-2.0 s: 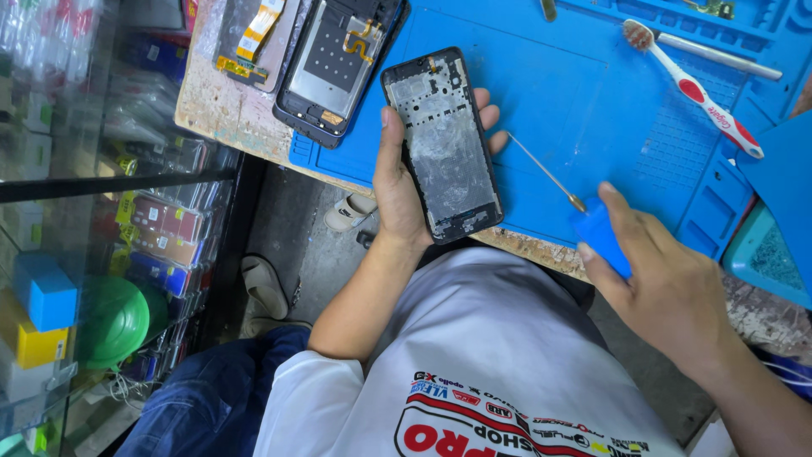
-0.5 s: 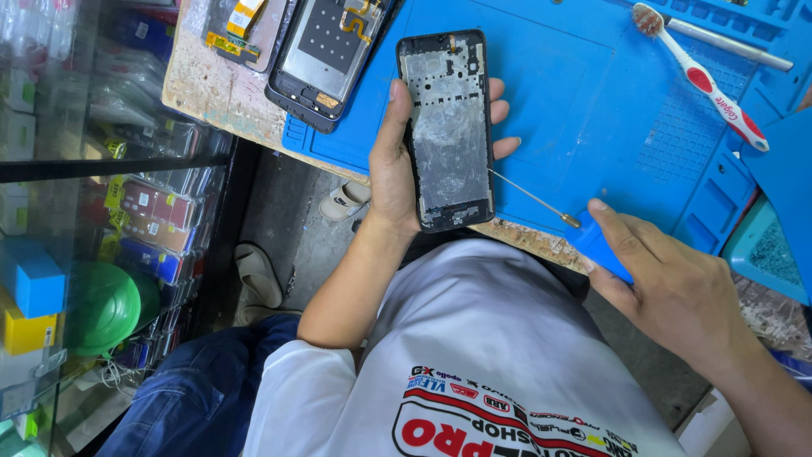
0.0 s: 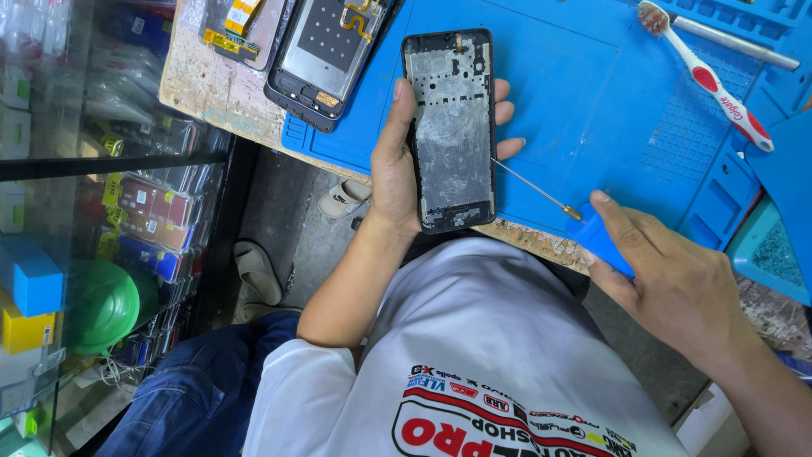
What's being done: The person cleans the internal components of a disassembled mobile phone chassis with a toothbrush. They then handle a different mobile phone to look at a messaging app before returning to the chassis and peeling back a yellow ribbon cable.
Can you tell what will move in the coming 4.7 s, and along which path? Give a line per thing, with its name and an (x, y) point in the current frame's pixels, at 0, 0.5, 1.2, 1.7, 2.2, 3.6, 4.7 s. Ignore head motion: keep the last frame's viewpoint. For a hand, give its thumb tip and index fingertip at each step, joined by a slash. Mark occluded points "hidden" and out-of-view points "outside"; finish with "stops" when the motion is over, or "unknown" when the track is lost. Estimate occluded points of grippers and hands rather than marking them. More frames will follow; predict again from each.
black phone chassis with worn metal plate: (449, 129) (453, 134) (457, 130) (464, 136) (459, 132) (509, 95) (509, 95)
blue rotary tool with thin metal rod: (606, 239) (634, 207) outside stops
red and white toothbrush: (707, 77) (707, 77) (696, 65) (532, 80) (565, 217) (731, 95) outside
left hand: (399, 84)/(481, 69) (400, 85)/(484, 68) (404, 71)/(490, 62) (415, 78)/(494, 69) (410, 77)/(495, 81) unknown
right hand: (587, 265)/(598, 196) (615, 219)/(652, 154) (683, 94)/(719, 76) (550, 102)/(518, 62) (578, 228)/(545, 200) (707, 116)/(739, 65) outside

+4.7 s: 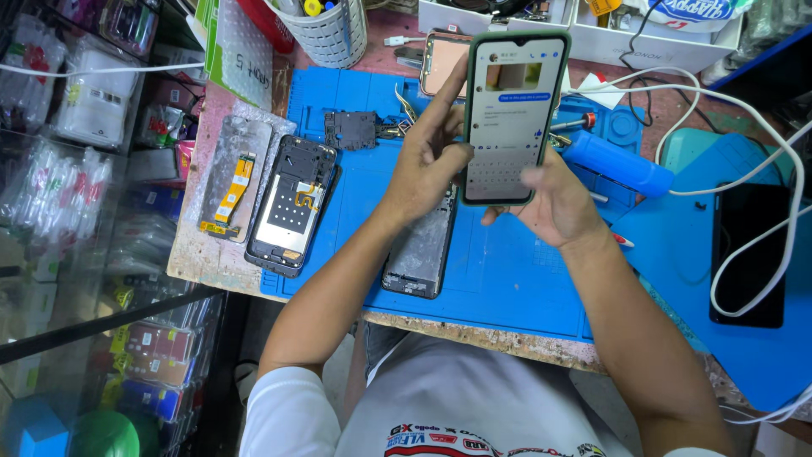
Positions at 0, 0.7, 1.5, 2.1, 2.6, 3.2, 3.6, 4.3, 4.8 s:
smartphone in a dark green case: (511, 118) (518, 112) (545, 113) (543, 120) (541, 121) stops
left hand: (466, 160)/(464, 64) (464, 122)/(490, 108) (490, 188)/(497, 94) (488, 191)/(496, 96) (506, 184)/(495, 102) (498, 198)/(495, 114) (493, 202)/(499, 112) (487, 199)/(496, 110) (496, 192)/(497, 106)
right hand: (539, 165)/(485, 134) (590, 132)/(507, 120) (546, 201)/(567, 111) (551, 187)/(563, 116) (532, 203)/(562, 121) (537, 188)/(564, 125) (530, 201)/(569, 124) (535, 207)/(565, 123) (536, 207)/(565, 123)

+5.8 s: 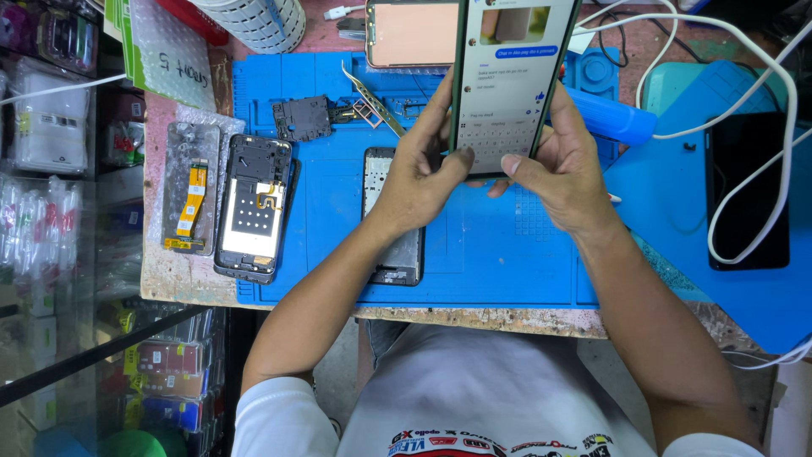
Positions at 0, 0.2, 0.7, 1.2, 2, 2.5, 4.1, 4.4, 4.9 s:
smartphone in a dark green case: (510, 79) (514, 83) (504, 77) (498, 81) (501, 80) (503, 80) (522, 172) (537, 66) (520, 70)
left hand: (466, 155)/(452, 70) (470, 161)/(457, 69) (460, 164)/(447, 68) (454, 166)/(444, 63) (455, 170)/(446, 72) (457, 171)/(448, 70) (512, 117)/(517, 73) (472, 132)/(478, 59) (458, 131)/(464, 58)
right hand: (506, 160)/(534, 67) (501, 149)/(531, 70) (497, 167)/(528, 66) (507, 160)/(521, 69) (505, 156)/(526, 67) (510, 154)/(529, 66) (469, 130)/(463, 34) (540, 157)/(559, 55) (527, 154)/(541, 58)

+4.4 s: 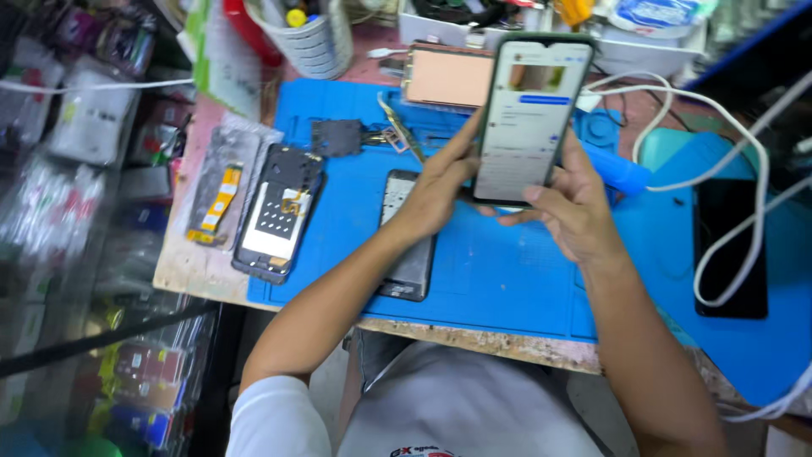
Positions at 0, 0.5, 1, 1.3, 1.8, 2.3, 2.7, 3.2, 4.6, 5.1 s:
smartphone in a dark green case: (530, 121) (517, 122) (515, 123) (515, 122) (514, 123) (516, 121) (515, 121) (500, 122) (512, 130) (510, 133)
left hand: (473, 168)/(483, 110) (461, 164)/(471, 108) (461, 166)/(471, 112) (461, 166)/(473, 109) (460, 165)/(471, 111) (462, 166)/(473, 112) (463, 163)/(478, 106) (474, 158)/(473, 104) (457, 174)/(468, 119) (455, 174)/(466, 119)
right hand: (528, 192)/(548, 114) (518, 189)/(534, 115) (518, 189)/(534, 116) (517, 190)/(532, 119) (515, 192)/(532, 119) (516, 192)/(535, 118) (514, 191)/(534, 117) (522, 186)/(518, 129) (514, 200)/(529, 127) (514, 201)/(527, 127)

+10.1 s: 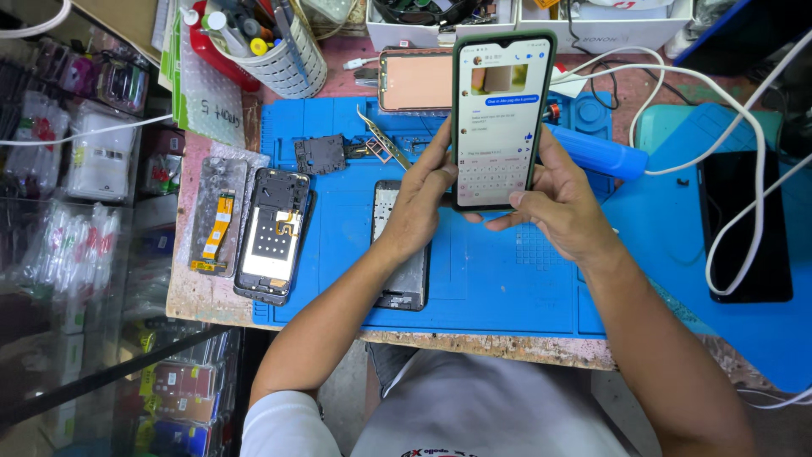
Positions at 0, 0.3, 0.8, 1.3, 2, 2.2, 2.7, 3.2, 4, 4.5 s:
left hand: (448, 172)/(454, 113) (449, 172)/(456, 111) (446, 174)/(453, 113) (448, 176)/(454, 113) (449, 173)/(453, 112) (448, 172)/(452, 113) (447, 172)/(451, 114) (449, 177)/(449, 113) (461, 189)/(445, 112) (459, 198)/(448, 116)

